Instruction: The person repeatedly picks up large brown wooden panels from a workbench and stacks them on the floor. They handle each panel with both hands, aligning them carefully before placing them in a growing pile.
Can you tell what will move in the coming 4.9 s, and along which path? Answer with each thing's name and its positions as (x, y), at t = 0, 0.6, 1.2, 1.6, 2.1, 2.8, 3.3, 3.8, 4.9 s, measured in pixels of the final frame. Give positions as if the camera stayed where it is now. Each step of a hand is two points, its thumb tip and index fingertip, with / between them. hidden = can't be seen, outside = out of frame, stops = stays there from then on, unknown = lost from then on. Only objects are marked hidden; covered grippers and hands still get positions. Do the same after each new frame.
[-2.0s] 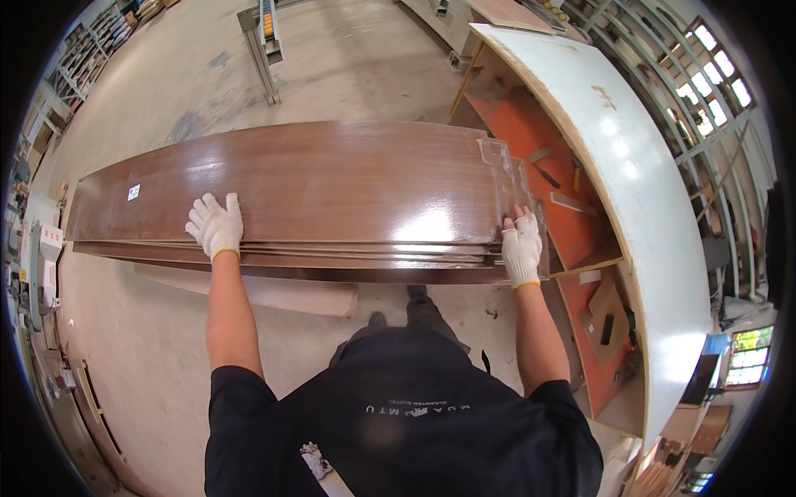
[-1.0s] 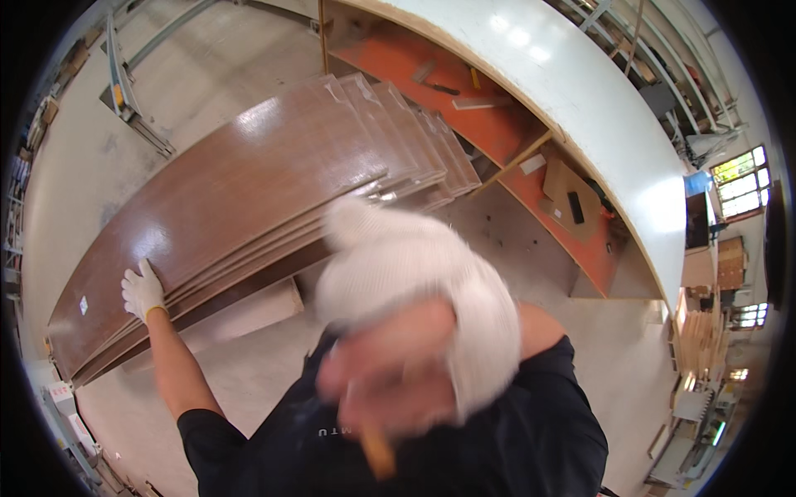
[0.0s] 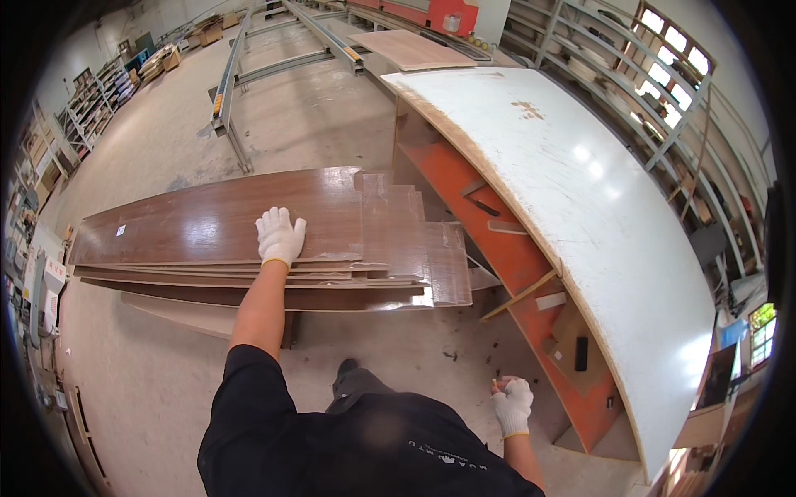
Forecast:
lit cigarette: (495, 385) (494, 361) (493, 292) (472, 296) hidden hidden hidden hidden (434, 298)
left hand: (301, 222)/(286, 216) (290, 224)/(276, 216) (287, 229)/(272, 223) (307, 225)/(286, 229) stops
right hand: (490, 389)/(495, 388) (495, 360)/(500, 359) (500, 276)/(508, 274) (513, 226)/(512, 213) (638, 145)/(624, 159) (645, 199)/(622, 205) (558, 137)/(579, 173) (563, 165)/(583, 193) (468, 271)/(466, 264)

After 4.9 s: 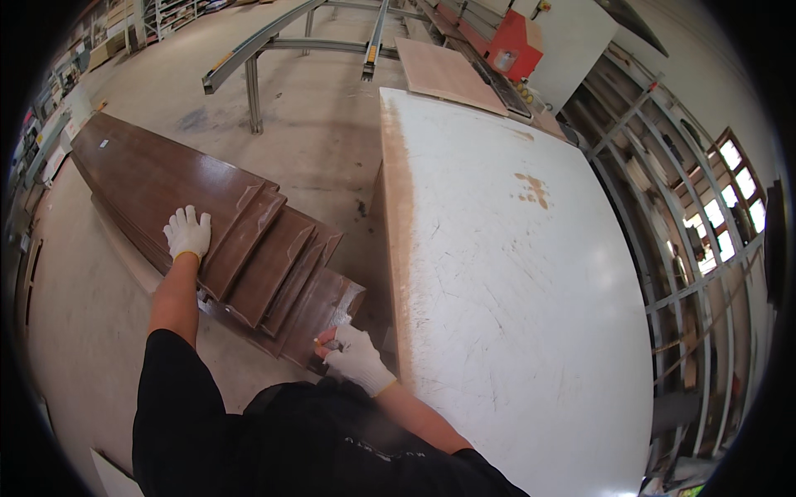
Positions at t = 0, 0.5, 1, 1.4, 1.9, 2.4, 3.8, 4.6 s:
lit cigarette: (322, 344) hidden hidden hidden (333, 348) (327, 347) (320, 365) hidden
left hand: (205, 215)/(190, 209) (227, 221)/(205, 221) (233, 231)/(211, 222) (231, 231)/(210, 222) (229, 234)/(208, 222) (230, 234)/(209, 222) (227, 234)/(209, 227) (205, 256)/(189, 233)
right hand: (319, 348)/(322, 339) (325, 349)/(328, 340) (329, 346)/(332, 339) (327, 348)/(329, 342) (338, 353)/(343, 349) (332, 350)/(338, 348) (329, 360)/(333, 357) (325, 318)/(331, 310)

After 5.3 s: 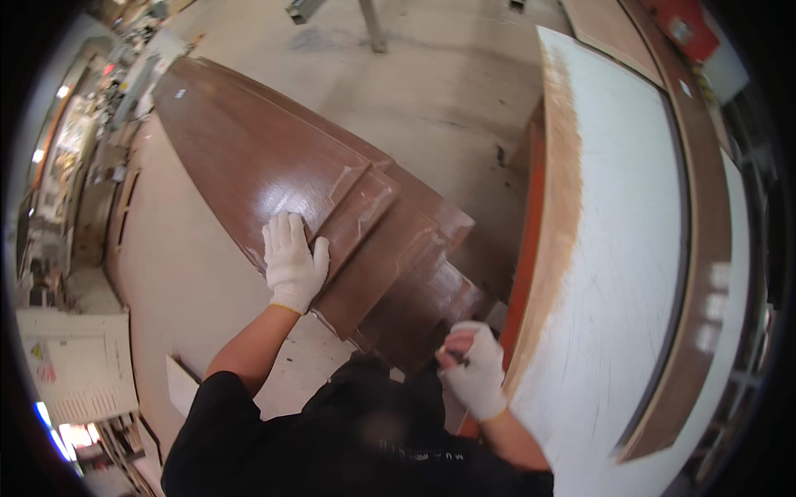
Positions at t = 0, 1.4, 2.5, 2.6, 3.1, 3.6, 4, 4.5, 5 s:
long brown wooden panel: (703, 174) (693, 323) (622, 431) (620, 437) (622, 419) (530, 473) (497, 479) (506, 468) (480, 464)
left hand: (319, 243)/(299, 219) (520, 392)/(534, 367) (506, 384)/(529, 358) (507, 383)/(530, 361) (536, 401)/(554, 393) (515, 394)/(536, 375) (486, 405)/(487, 371) (459, 464)/(474, 458) (447, 463)/(463, 456)
right hand: (436, 350)/(445, 347) (616, 429)/(645, 428) outside outside (652, 440)/(651, 442) (559, 496)/outside outside (583, 454)/(594, 453) (511, 495)/outside

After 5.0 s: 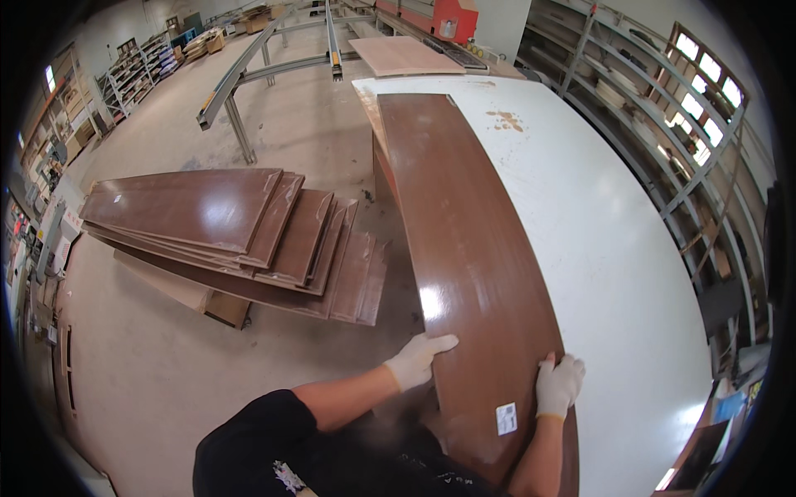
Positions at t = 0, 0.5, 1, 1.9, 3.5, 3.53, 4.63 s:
long brown wooden panel: (498, 367) (479, 367) (413, 342) (260, 272) (236, 246) (232, 244) (218, 214)
left hand: (452, 343)/(461, 335) (415, 357)/(426, 342) (345, 361)/(355, 352) (163, 283)/(175, 277) (246, 283)/(248, 281) (240, 281)/(243, 278) (217, 225)/(198, 226)
right hand: (548, 356)/(563, 359) (540, 337)/(558, 341) (468, 303)/(486, 297) (551, 328)/(567, 315) (491, 300)/(489, 276) (483, 298)/(482, 272) (355, 275)/(369, 278)

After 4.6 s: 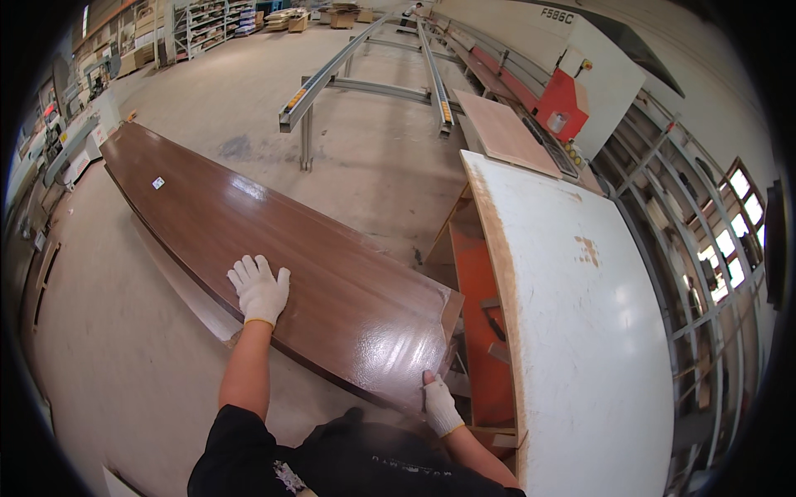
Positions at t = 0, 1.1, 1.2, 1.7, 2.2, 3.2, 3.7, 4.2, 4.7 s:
lit cigarette: (292, 480) (292, 480) (292, 480) (292, 480) (292, 480) (292, 480) (260, 493) (344, 412) (452, 450)
long brown wooden panel: (284, 255) (255, 250) (251, 249) (280, 272) (271, 271) (262, 264) (298, 264) stops
left hand: (283, 271)/(258, 261) (281, 257)/(259, 249) (281, 260)/(260, 252) (276, 260)/(258, 253) (280, 259)/(263, 256) (280, 259)/(267, 259) (273, 255)/(254, 247) stops
right hand: (423, 373)/(429, 372) (420, 345)/(418, 338) (422, 342)/(416, 334) (423, 337)/(420, 341) (426, 340)/(424, 335) outside outside (391, 449)/(399, 449) (453, 456)/(459, 456)

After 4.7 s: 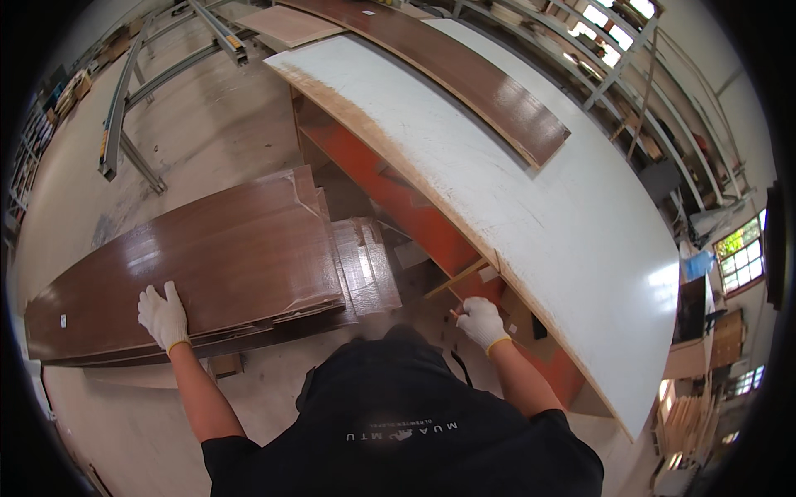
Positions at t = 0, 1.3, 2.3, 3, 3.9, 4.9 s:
lit cigarette: (455, 313) (420, 456) stops
long brown wooden panel: (417, 43) (417, 43) (545, 125) (557, 158) (582, 160) (579, 237)
left hand: (166, 284)/(149, 290) (267, 269)/(246, 272) (269, 270)/(242, 267) (272, 268)/(242, 266) (526, 196)/(531, 172) (569, 308)/(580, 288)
right hand: (455, 319)/(460, 316) (448, 151)/(450, 117) (574, 248)/(577, 234) (607, 307)/(611, 296) (595, 205)/(602, 201) (623, 264)/(623, 262)

